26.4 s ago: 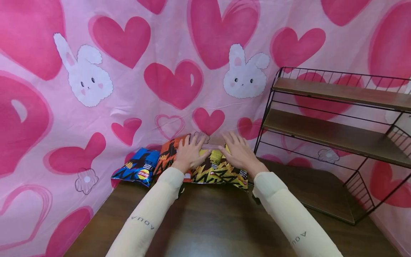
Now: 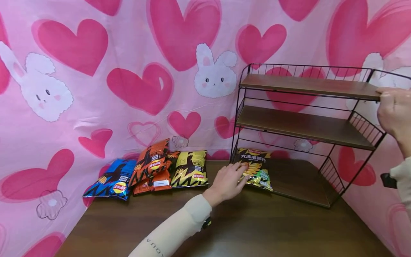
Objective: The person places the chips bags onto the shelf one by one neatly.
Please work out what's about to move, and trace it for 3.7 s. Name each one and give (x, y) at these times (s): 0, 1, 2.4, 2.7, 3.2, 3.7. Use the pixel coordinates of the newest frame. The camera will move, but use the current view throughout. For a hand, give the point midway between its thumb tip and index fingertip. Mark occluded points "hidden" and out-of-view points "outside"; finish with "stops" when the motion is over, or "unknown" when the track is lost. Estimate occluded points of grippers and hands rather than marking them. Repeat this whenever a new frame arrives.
yellow and black chips bag: (190, 169) (190, 168) (189, 167) (190, 167) (197, 158) (207, 163)
left hand: (250, 174) (202, 163) (202, 168) (201, 166) (200, 158) (200, 155)

